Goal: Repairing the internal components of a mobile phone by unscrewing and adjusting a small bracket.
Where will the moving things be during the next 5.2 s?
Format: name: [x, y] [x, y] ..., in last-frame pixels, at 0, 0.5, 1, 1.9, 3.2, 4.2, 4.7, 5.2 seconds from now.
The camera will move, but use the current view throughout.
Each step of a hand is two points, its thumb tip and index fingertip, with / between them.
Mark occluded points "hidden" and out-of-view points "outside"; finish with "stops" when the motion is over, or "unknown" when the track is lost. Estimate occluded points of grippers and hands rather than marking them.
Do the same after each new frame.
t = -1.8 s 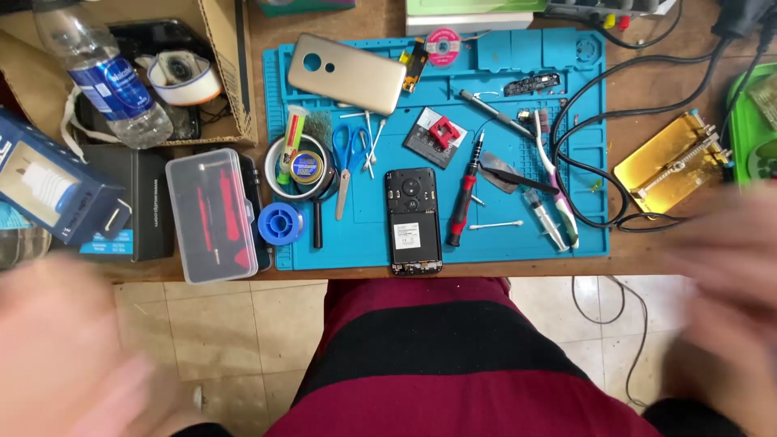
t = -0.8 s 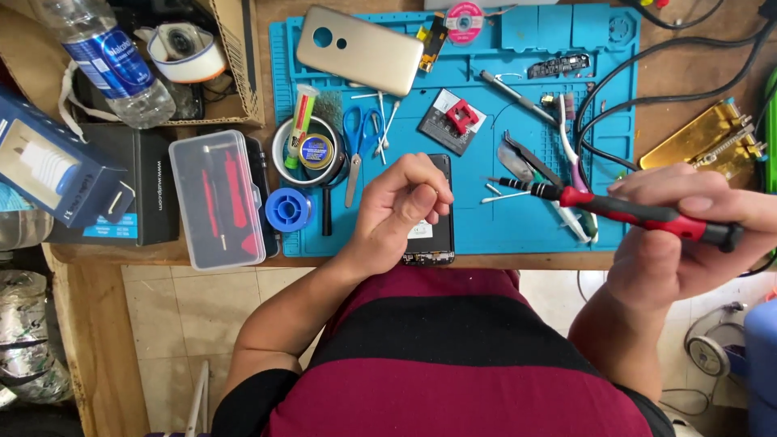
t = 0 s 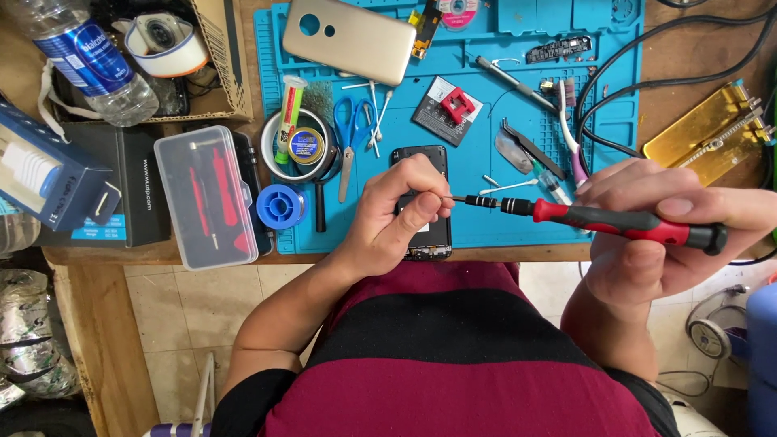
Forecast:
red and black precision screwdriver: [592, 218] [592, 220] [590, 227] [602, 215] [603, 205] [589, 215] [604, 209] [583, 201]
left hand: [435, 200]/[447, 203] [434, 199]/[446, 205] [441, 201]/[448, 200] [455, 206]/[453, 189] [465, 195]/[457, 199] [454, 197]/[452, 195] [470, 210]/[461, 183] [450, 188]/[449, 184]
right hand: [651, 243]/[682, 216] [642, 245]/[683, 216] [625, 251]/[674, 221] [623, 225]/[699, 208] [621, 213]/[691, 197] [589, 230]/[645, 222] [617, 223]/[681, 210] [572, 222]/[642, 198]

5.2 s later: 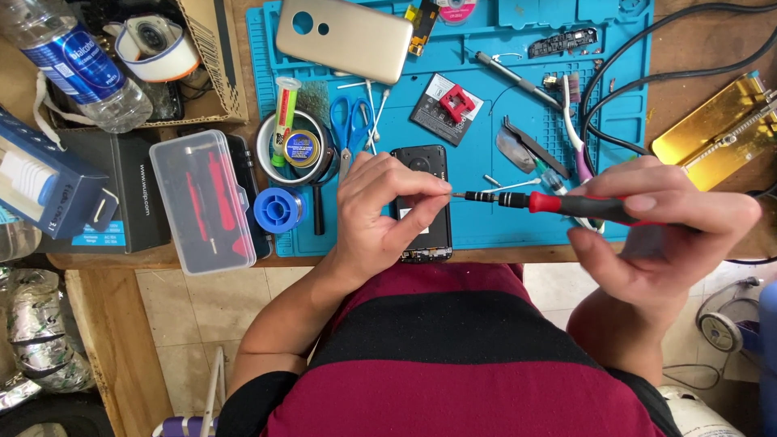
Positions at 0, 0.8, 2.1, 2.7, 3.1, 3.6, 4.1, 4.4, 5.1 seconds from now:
red and black precision screwdriver: [585, 208] [585, 218] [592, 220] [594, 225] [593, 222] [595, 222] [594, 223] [595, 220] [612, 214]
left hand: [448, 192]/[446, 188] [454, 198]/[451, 197] [457, 202]/[453, 200] [464, 201]/[458, 203] [461, 203]/[456, 207] [463, 207]/[458, 209] [466, 207]/[460, 209] [469, 205]/[461, 212] [466, 216]/[456, 184]
right hand: [575, 226]/[649, 203] [585, 235]/[640, 204] [606, 241]/[647, 204] [603, 245]/[637, 209] [593, 242]/[653, 208] [606, 242]/[657, 205] [621, 244]/[656, 207] [619, 240]/[637, 214] [649, 228]/[662, 204]

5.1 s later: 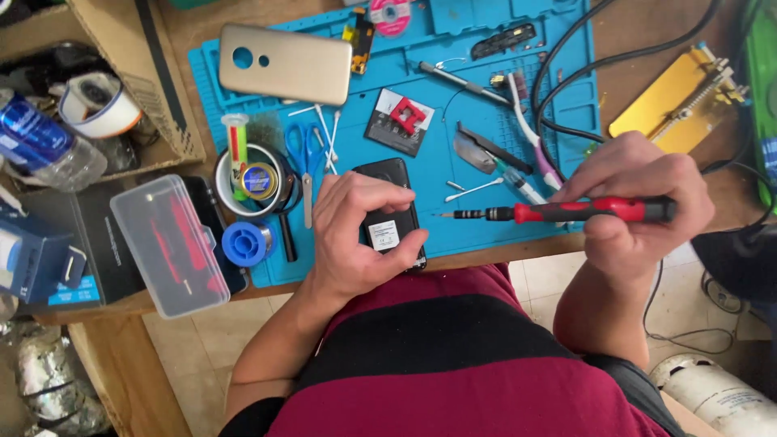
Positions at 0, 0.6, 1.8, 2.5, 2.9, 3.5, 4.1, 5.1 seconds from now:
red and black precision screwdriver: [561, 211] [545, 158] [509, 147] [388, 124] [444, 138] [486, 140] [518, 191] [478, 191]
left hand: [425, 227]/[408, 199] [379, 418]/[468, 398] [375, 237]/[352, 247] [370, 244]/[370, 250] [358, 244]/[352, 261] [355, 262]/[347, 271] [361, 236]/[360, 246] [359, 228]/[364, 239]
right hand: [593, 224]/[609, 195] [576, 175]/[587, 145] [531, 156]/[523, 126] [413, 138]/[404, 82] [444, 152]/[438, 123] [515, 139]/[504, 110] [549, 214]/[556, 193] [499, 207]/[523, 195]

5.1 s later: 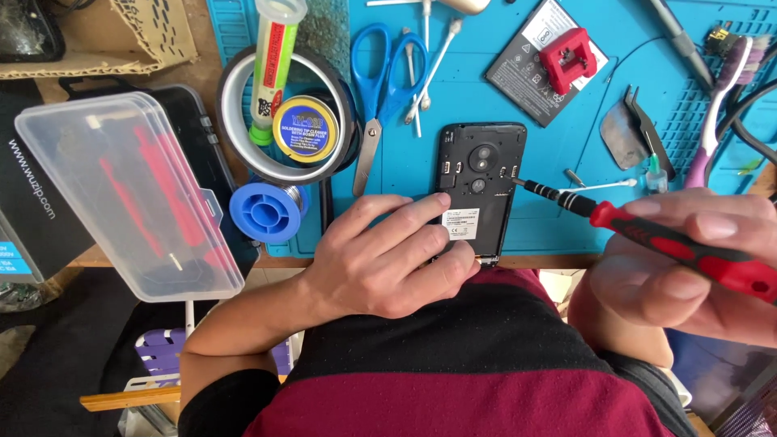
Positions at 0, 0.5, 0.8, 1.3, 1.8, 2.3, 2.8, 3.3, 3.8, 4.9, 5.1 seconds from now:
red and black precision screwdriver: [649, 233] [637, 231] [656, 205] [649, 207] [603, 219] [590, 245] [600, 218] [594, 227] [582, 201] [642, 261] [642, 281]
left hand: [468, 254]/[459, 257] [465, 258]/[459, 261] [471, 248]/[452, 258] [473, 253]/[456, 260] [473, 257]/[457, 267] [482, 284]/[456, 285] [483, 279]/[456, 285] [482, 284]/[455, 284] [479, 277]/[453, 285] [655, 288]/[652, 225] [694, 397]/[697, 246]
right hand: [700, 289]/[724, 269] [676, 271]/outside [692, 242]/outside [678, 241]/outside [617, 286]/[700, 296] [609, 260]/[616, 263] [589, 242]/[726, 253] [548, 222]/[698, 287] [561, 214]/[536, 171] [699, 306]/[706, 274] [698, 323]/[719, 280]

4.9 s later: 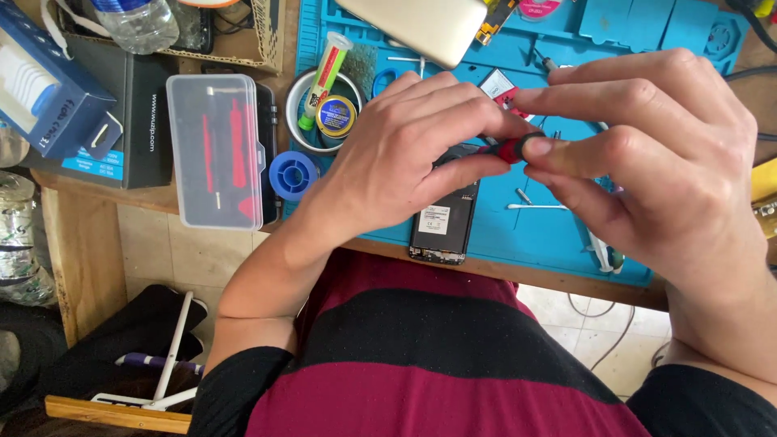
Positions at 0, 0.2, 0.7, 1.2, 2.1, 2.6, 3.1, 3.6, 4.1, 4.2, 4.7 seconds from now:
red and black precision screwdriver: [507, 151] [504, 154] [503, 155] [512, 148] [507, 138] [500, 152] [498, 146] [503, 161] [500, 170] [507, 159] [508, 158]
left hand: [515, 167]/[516, 137] [529, 213]/[526, 132] [532, 202]/[526, 132] [540, 197]/[536, 120] [491, 143]/[500, 123] [480, 131]/[468, 113] [480, 130]/[470, 123] [476, 128]/[467, 117] [475, 128]/[466, 124] [476, 131]/[467, 123] [485, 140]/[480, 130]
right hand: [532, 167]/[541, 158] [527, 168]/[548, 162] [526, 168]/[536, 158] [539, 167]/[548, 149] [508, 148]/[537, 133] [479, 169]/[528, 175] [489, 165]/[504, 142] [480, 180]/[531, 162] [502, 179]/[524, 194] [497, 186]/[551, 163] [500, 169]/[518, 163]

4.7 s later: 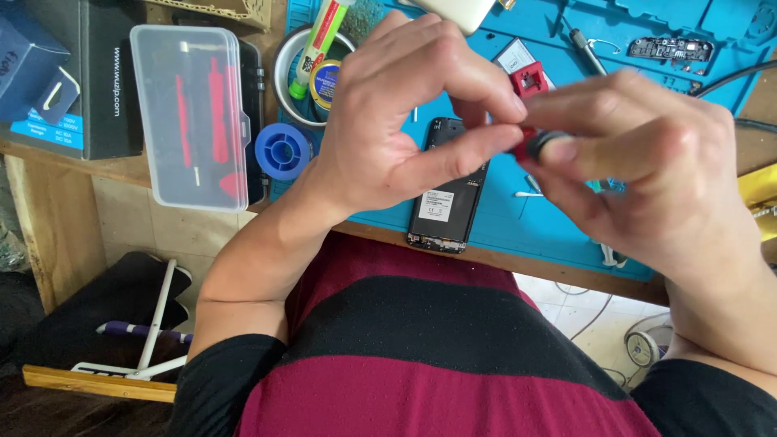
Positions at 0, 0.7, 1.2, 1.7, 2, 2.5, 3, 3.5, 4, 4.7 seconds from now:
red and black precision screwdriver: [528, 146] [539, 135] [538, 141] [534, 147] [532, 146] [532, 141] [535, 136] [536, 136] [536, 139] [547, 139]
left hand: [520, 130]/[511, 116] [529, 149]/[554, 117] [542, 166]/[555, 130] [535, 166]/[552, 131] [552, 171]/[539, 106] [532, 156]/[556, 87] [529, 145]/[566, 74] [532, 148]/[566, 72] [537, 154]/[547, 123] [546, 158]/[556, 113]
right hand: [518, 157]/[540, 152] [559, 159]/[576, 136] [563, 162]/[570, 151] [548, 170]/[570, 158] [548, 160]/[577, 164] [530, 166]/[566, 143] [518, 150]/[589, 130] [567, 155]/[575, 149] [560, 164]/[581, 148] [561, 168]/[588, 146]

